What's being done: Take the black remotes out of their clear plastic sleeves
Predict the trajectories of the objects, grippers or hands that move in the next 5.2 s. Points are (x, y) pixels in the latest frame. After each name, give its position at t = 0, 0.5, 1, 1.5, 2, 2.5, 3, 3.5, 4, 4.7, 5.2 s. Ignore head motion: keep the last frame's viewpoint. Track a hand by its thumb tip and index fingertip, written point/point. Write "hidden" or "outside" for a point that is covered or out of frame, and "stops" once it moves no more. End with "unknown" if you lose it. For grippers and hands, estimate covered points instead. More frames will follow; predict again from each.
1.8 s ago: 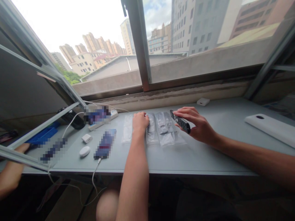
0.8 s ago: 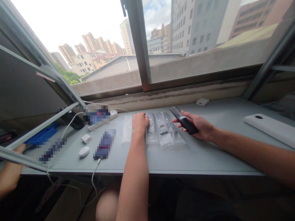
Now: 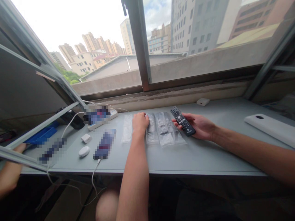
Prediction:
black remote control: (183, 122) (181, 113) (178, 118) (180, 121) (181, 111) (180, 120) (182, 119) (182, 113) (183, 116) (181, 123) (177, 123)
left hand: (146, 116)/(146, 116) (146, 116)/(146, 115) (146, 116)/(146, 116) (146, 116)/(146, 116) (147, 116)/(147, 116) (147, 116)/(146, 116) (147, 116)/(146, 116) (147, 116)/(146, 116) (147, 116)/(146, 116) (149, 115)/(147, 117) (154, 119)/(147, 112)
right hand: (180, 114)/(176, 116) (177, 121)/(177, 111) (176, 125)/(174, 113) (179, 115)/(175, 113) (180, 114)/(178, 108) (175, 126)/(176, 120) (181, 113)/(175, 117) (179, 117)/(176, 111) (181, 115)/(176, 114) (177, 122)/(174, 120) (175, 127)/(172, 122)

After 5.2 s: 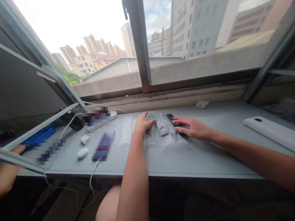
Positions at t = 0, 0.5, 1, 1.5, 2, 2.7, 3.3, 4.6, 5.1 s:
black remote control: (177, 125) (176, 123) (175, 122) (173, 119) stops
black remote control: (150, 126) (149, 125) (167, 118) (174, 127) (172, 125) (174, 125) (177, 128) (181, 127) (181, 126)
clear plastic sleeve: (150, 131) (150, 129) (173, 123) (182, 132) (177, 128) (173, 125) (172, 124) (135, 112) (129, 112)
left hand: (154, 120)/(147, 113) (148, 113)/(147, 113) (155, 110)/(155, 110) (161, 110)/(163, 117) (158, 107)/(160, 112) (160, 108)/(161, 116) (162, 109)/(162, 120) (133, 111)/(130, 108) (127, 113)/(116, 105)
right hand: (175, 129)/(171, 124) (174, 133)/(169, 123) (182, 112)/(172, 116) (175, 128)/(174, 135) (174, 133)/(173, 135) (174, 131)/(174, 134) (174, 132)/(174, 135) (178, 119)/(171, 127) (179, 120)/(172, 126)

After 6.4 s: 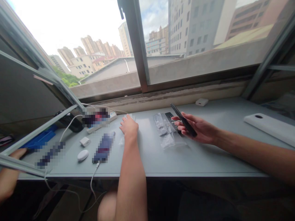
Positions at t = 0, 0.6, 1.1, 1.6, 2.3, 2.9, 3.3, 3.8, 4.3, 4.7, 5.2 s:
black remote control: (184, 120) (182, 117) (183, 119) (182, 119) (181, 123) (181, 122) (178, 120) (178, 118) (186, 122) (174, 124) (179, 117)
left hand: (133, 123)/(129, 117) (134, 123)/(133, 122) (135, 121)/(133, 119) (142, 114)/(142, 109) (145, 114)/(145, 110) (146, 115)/(146, 110) (146, 114)/(145, 110) stops
right hand: (181, 115)/(174, 118) (181, 113)/(175, 117) (181, 115)/(174, 117) (181, 115)/(174, 117) (180, 117)/(173, 118) (179, 116)/(175, 121) (180, 117)/(173, 117) (180, 121)/(173, 117) (177, 129)/(176, 117) (176, 132)/(172, 119) (181, 115)/(175, 117)

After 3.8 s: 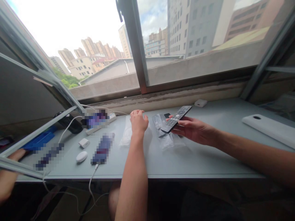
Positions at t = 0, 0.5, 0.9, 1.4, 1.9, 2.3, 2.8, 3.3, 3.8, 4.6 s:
black remote control: (176, 119) (184, 123) (172, 125) (177, 118) (184, 117) (186, 129) (176, 136) (179, 119) (182, 121) (178, 123)
right hand: (178, 122)/(171, 118) (175, 131)/(174, 119) (174, 134)/(170, 120) (180, 116)/(173, 118) (177, 123)/(176, 117) (175, 133)/(175, 124) (175, 133)/(171, 130) (175, 123)/(175, 125) (178, 116)/(174, 119) (178, 117)/(174, 122)

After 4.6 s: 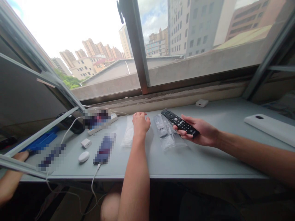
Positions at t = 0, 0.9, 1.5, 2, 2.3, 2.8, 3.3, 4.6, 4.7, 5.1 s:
black remote control: (171, 120) (171, 120) (171, 120) (171, 120) (171, 120) (171, 120) (171, 120) (171, 120) (171, 120) (176, 123)
black remote control: (180, 123) (181, 132) (174, 121) (179, 124) (178, 120) (182, 121) (180, 126) (186, 118) (185, 119) (181, 121)
left hand: (147, 118)/(147, 115) (147, 117)/(148, 115) (147, 118)/(148, 115) (147, 118)/(148, 115) (147, 118)/(148, 115) (148, 118)/(148, 115) (147, 118)/(148, 116) (166, 122)/(161, 117) (167, 123)/(161, 117) (163, 121)/(158, 116)
right hand: (179, 117)/(176, 122) (176, 135)/(171, 126) (178, 126)/(171, 117) (175, 125)/(175, 120) (180, 117)/(173, 117) (177, 129)/(175, 121) (176, 135)/(177, 124) (182, 123)/(181, 118) (180, 123)/(179, 120) (174, 134)/(170, 123)

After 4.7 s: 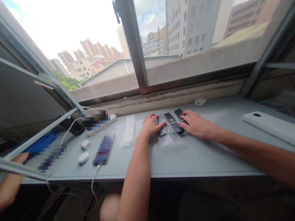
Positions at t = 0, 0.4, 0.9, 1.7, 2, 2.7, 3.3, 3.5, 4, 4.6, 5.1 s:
black remote control: (183, 118) (179, 121) stops
black remote control: (161, 126) (159, 126) (154, 126) (169, 123) (169, 127) (170, 131) (173, 132) (176, 134) (178, 135) stops
clear plastic sleeve: (163, 132) (161, 131) (155, 132) (175, 126) (177, 133) (175, 134) (175, 134) (176, 134) (175, 132) (173, 126) (171, 125)
left hand: (165, 122)/(160, 117) (162, 120)/(156, 116) (159, 122)/(148, 112) (156, 110)/(160, 114) (156, 109)/(165, 112) (157, 109)/(163, 110) (162, 113)/(167, 117) (163, 114)/(167, 117) (164, 116)/(166, 124) (162, 113)/(164, 120) (163, 115)/(165, 121)
right hand: (179, 122)/(178, 119) (173, 133)/(169, 123) (172, 135)/(166, 126) (175, 121)/(167, 125) (173, 129)/(168, 137) (171, 138)/(169, 139) (172, 137)/(169, 139) (172, 136)/(168, 138) (171, 134)/(170, 139) (171, 133)/(168, 135) (171, 132)/(168, 136)

